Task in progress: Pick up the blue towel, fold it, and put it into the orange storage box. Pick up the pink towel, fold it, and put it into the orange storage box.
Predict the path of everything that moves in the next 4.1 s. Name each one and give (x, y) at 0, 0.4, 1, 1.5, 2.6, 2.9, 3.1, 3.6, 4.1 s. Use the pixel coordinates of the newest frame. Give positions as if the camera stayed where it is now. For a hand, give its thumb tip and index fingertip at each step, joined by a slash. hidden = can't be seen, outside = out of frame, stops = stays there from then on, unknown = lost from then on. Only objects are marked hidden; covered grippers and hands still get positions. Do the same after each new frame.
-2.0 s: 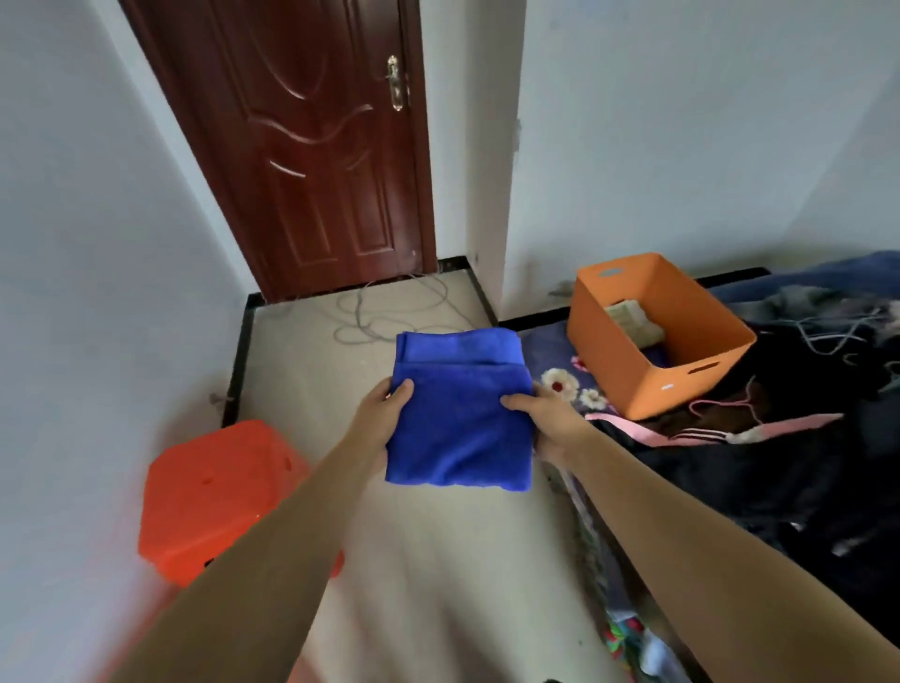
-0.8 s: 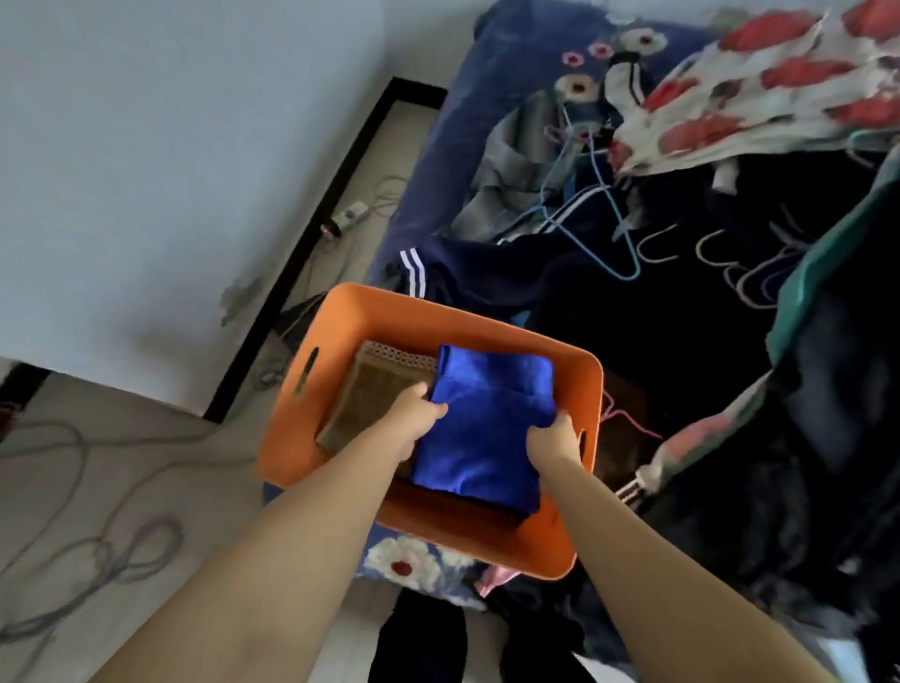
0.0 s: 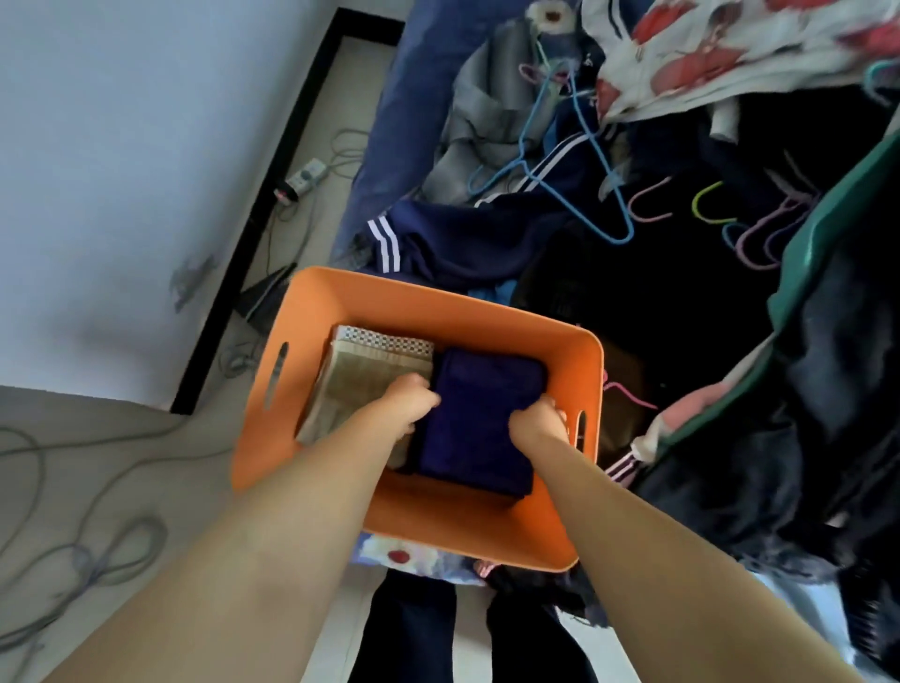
blue towel: (481, 421) (512, 495) hidden hidden hidden hidden hidden hidden hidden
left hand: (438, 398)/(431, 384) (383, 340)/(382, 311) unknown
right hand: (521, 415)/(544, 400) (501, 334)/(503, 294) unknown

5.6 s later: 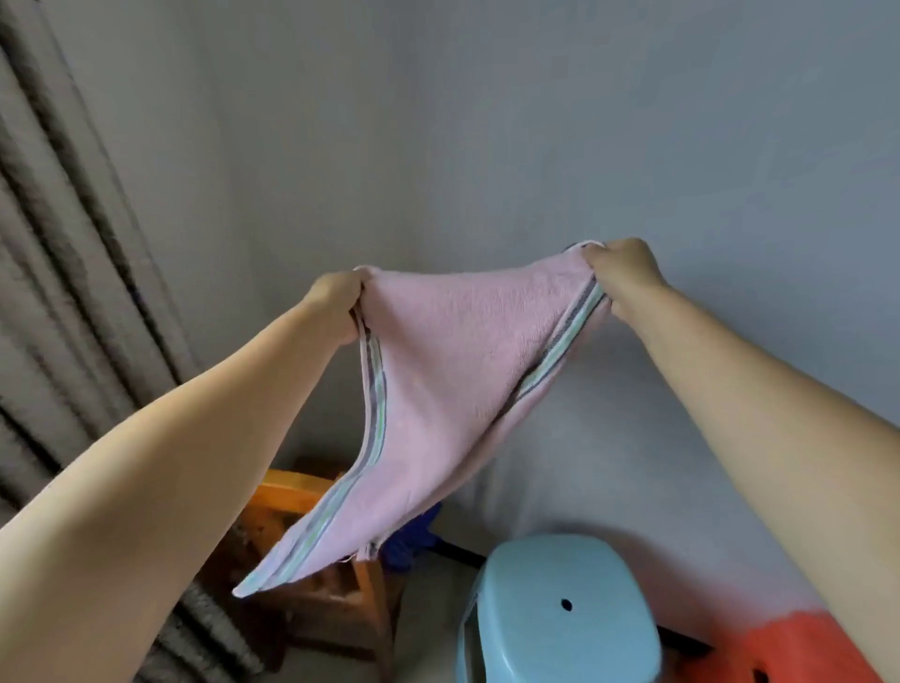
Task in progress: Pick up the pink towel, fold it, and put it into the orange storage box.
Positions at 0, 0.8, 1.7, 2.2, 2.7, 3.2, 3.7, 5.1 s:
pink towel with striped edges: (443, 373) (566, 469) (578, 476) (603, 514) (610, 488) (608, 516) (589, 497) (557, 666)
left hand: (375, 283)/(378, 282) (500, 380)/(505, 386) (514, 406)/(517, 411) (512, 453)/(513, 458) (532, 397)/(544, 389) (532, 452)/(536, 452) (511, 396)/(513, 395) (475, 620)/(487, 619)
right hand: (588, 254)/(579, 269) (706, 395)/(704, 399) (715, 409)/(711, 396) (752, 440)/(740, 432) (763, 442)/(755, 421) (772, 453)/(756, 448) (730, 462)/(718, 453) outside

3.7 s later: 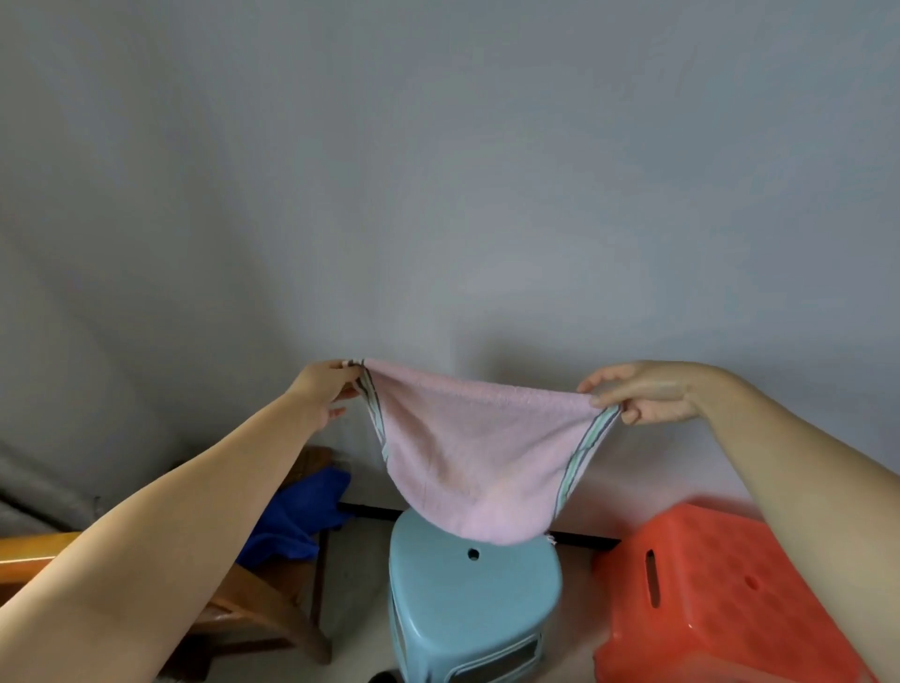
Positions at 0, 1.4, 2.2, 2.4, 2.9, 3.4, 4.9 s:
pink towel with striped edges: (481, 451) (472, 576) (475, 568) (475, 564) (476, 566) (448, 541) (503, 496)
left hand: (361, 371)/(366, 369) (367, 609)/(378, 606) (399, 502)/(393, 509) (398, 539)/(391, 552) (395, 549)/(377, 556) (397, 526)/(405, 543) (488, 464)/(493, 477)
right hand: (590, 407)/(579, 399) (580, 626)/(568, 621) (555, 526)/(560, 531) (551, 548)/(555, 562) (553, 560)/(567, 578) (489, 515)/(486, 501) (527, 488)/(522, 492)

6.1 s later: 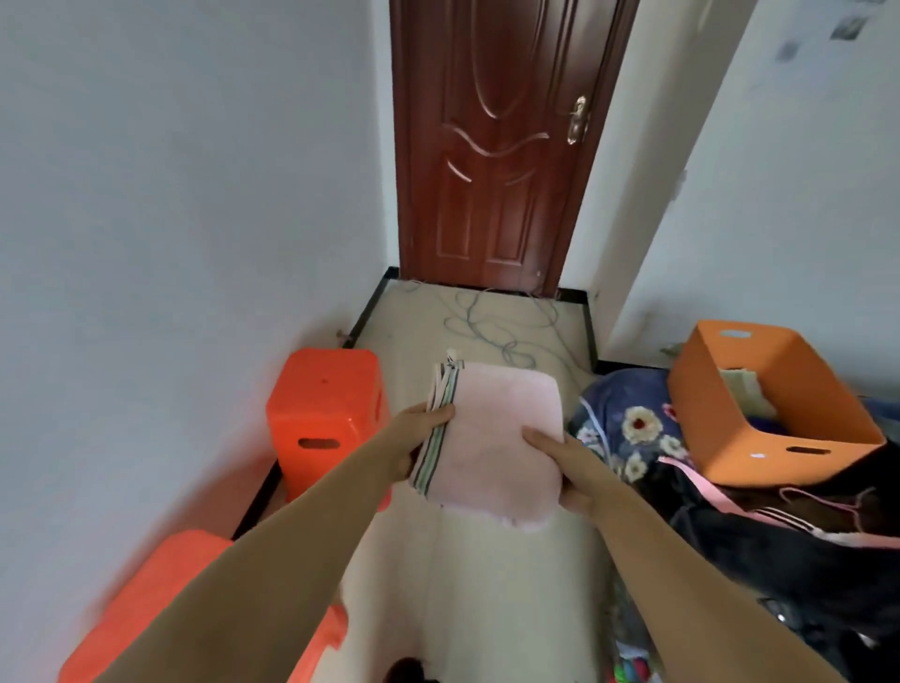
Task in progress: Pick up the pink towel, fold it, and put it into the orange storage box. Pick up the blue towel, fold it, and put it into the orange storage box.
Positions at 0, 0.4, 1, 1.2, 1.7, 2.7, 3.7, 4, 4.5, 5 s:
pink towel with striped edges: (492, 442) (598, 357) (770, 318) (781, 338) (746, 387) (762, 336) hidden hidden hidden hidden
left hand: (455, 412)/(463, 414) (575, 330)/(581, 335) (743, 309)/(743, 313) (757, 327)/(759, 328) (737, 362)/(733, 363) (771, 292)/(769, 289) (392, 174)/(382, 163) (279, 244)/(245, 232) outside unknown
right hand: (519, 433)/(514, 428) (622, 360)/(618, 362) (790, 325)/(782, 335) (799, 343)/(793, 361) (744, 392)/(750, 411) (836, 315)/(834, 315) (426, 185)/(420, 168) (317, 226)/(296, 202) (111, 639)/(1, 663) unknown

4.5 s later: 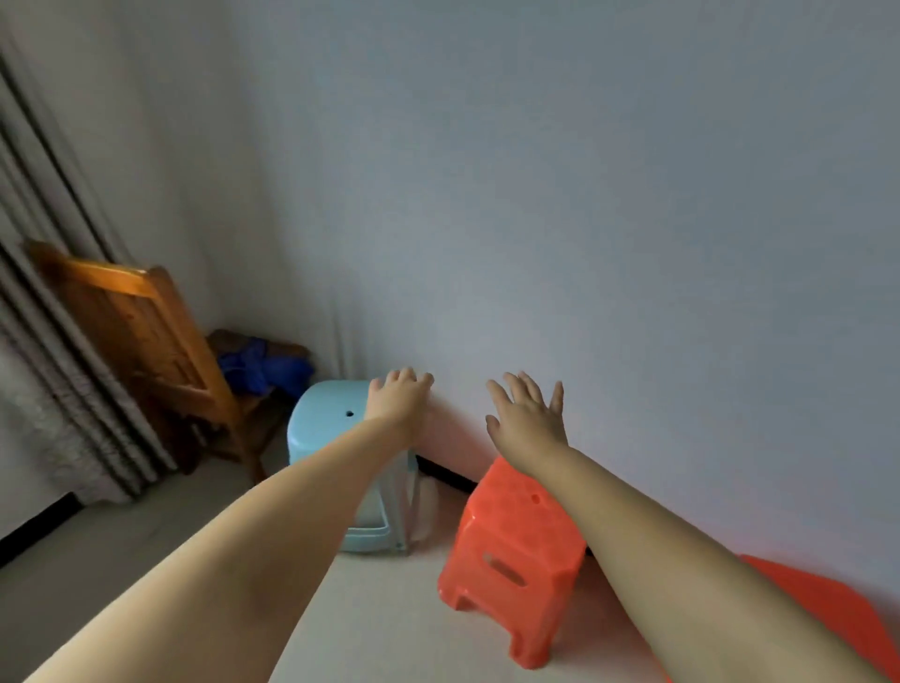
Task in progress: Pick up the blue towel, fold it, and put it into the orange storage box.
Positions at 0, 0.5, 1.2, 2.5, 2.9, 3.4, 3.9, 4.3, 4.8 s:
blue towel with white tag: (263, 370) (263, 370) (263, 370) (264, 363) (286, 319) (291, 322) (303, 289) (296, 274) (282, 297)
left hand: (435, 402)/(427, 379) (203, 360)/(198, 345) (239, 336)/(237, 326) (256, 352)/(256, 353) (280, 313)/(279, 306) (281, 313)/(303, 301) (291, 293)/(294, 311) (290, 264)/(302, 270) (292, 270)/(293, 275)
right hand: (493, 412)/(491, 377) (265, 363)/(269, 339) (289, 334)/(292, 329) (302, 397)/(309, 401) (300, 340)/(309, 337) (298, 301)/(301, 314) (319, 257)/(312, 257) (322, 257)/(315, 248) (323, 290)/(314, 289)

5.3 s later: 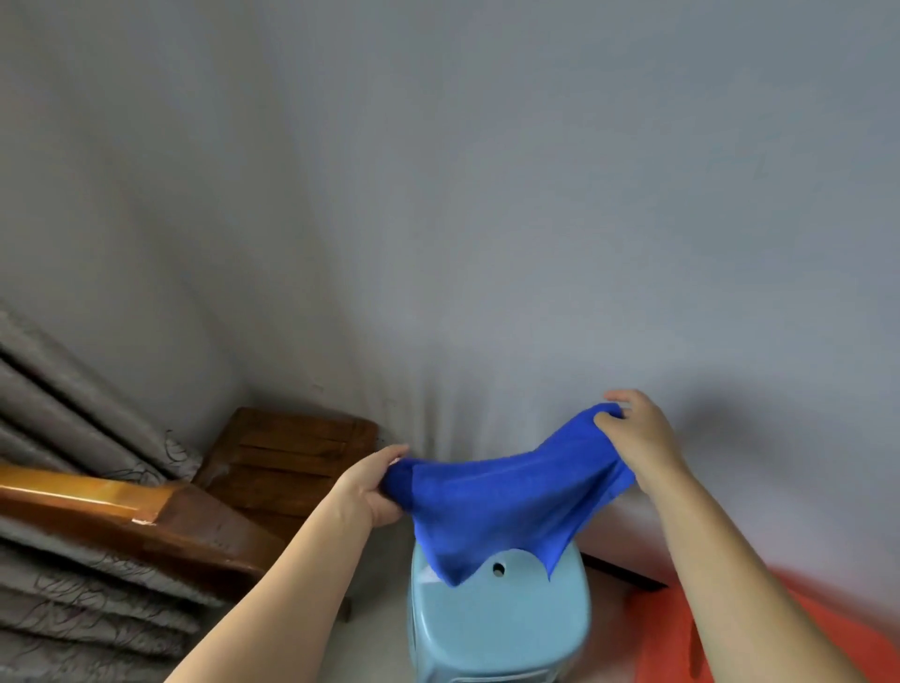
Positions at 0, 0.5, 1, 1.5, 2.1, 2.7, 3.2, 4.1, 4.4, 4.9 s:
blue towel with white tag: (509, 500) (502, 487) (493, 450) (449, 429) (493, 440) (492, 458) (506, 445) (513, 416) (513, 416) (503, 549)
left hand: (420, 449)/(430, 463) (397, 410)/(413, 408) (366, 348)/(391, 340) (364, 315)/(382, 305) (349, 363)/(366, 355) (374, 394)/(391, 375) (364, 379)/(378, 379) (389, 360)/(394, 360) (389, 381)/(398, 380) (383, 586)/(391, 582)
right hand: (603, 416)/(601, 394) (644, 421)/(653, 422) (638, 431)/(625, 432) (627, 436)/(620, 401) (634, 405)/(615, 395) (625, 427)/(608, 413) (656, 399)/(669, 409) (654, 367)/(660, 369) (647, 400)/(652, 402) (645, 606)/(649, 607)

